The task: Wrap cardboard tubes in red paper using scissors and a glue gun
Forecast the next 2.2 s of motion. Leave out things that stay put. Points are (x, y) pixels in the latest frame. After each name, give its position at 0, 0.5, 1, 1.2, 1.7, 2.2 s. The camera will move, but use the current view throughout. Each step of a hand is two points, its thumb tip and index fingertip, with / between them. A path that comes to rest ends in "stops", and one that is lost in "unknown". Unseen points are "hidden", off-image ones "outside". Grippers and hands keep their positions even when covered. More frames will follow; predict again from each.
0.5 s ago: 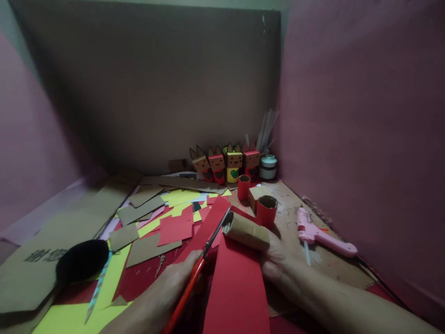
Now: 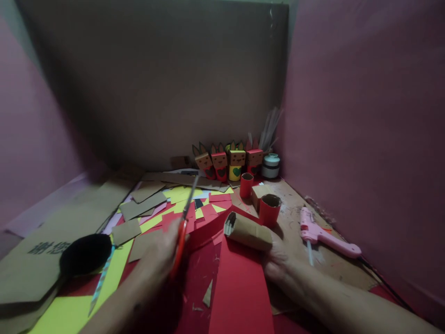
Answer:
red and yellow handled scissors: (184, 220) (178, 222) (173, 224) (145, 216) (154, 235) (154, 235)
brown cardboard tube: (249, 232) (250, 234) (250, 237) (250, 236) (249, 234) (239, 247)
wide red paper sheet: (241, 281) (238, 299) (238, 306) (233, 306) (235, 308) (241, 314)
narrow red paper strip: (203, 234) (191, 233) (189, 216) (165, 217) (181, 226) (181, 226)
left hand: (191, 230)/(186, 239) (172, 240)/(179, 225) (170, 232)/(170, 224) (153, 218)/(147, 215) (188, 220)/(187, 219) (228, 239)/(233, 235)
right hand: (244, 221)/(240, 210) (245, 226)/(245, 222) (245, 229)/(245, 221) (245, 230)/(246, 220) (245, 225)/(240, 216) (239, 238)/(236, 230)

